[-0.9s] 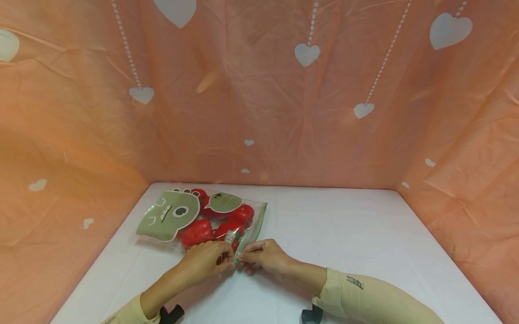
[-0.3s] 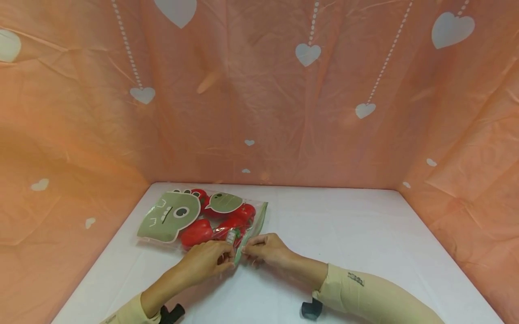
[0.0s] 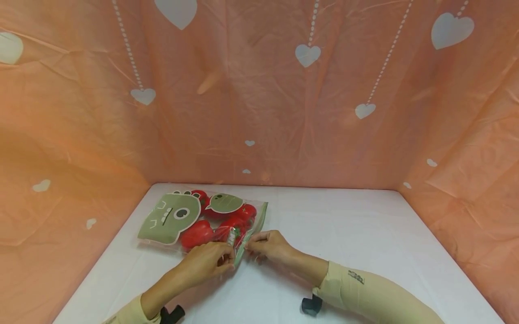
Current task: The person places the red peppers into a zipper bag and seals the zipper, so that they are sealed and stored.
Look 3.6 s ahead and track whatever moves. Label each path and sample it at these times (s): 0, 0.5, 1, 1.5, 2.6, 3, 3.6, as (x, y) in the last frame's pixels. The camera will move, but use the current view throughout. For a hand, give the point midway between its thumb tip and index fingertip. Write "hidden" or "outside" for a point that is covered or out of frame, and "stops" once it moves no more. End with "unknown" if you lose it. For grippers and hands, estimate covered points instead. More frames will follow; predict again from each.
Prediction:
right hand: (243, 247) (245, 240) (248, 234) (251, 229) (256, 212) (258, 206) (260, 200)

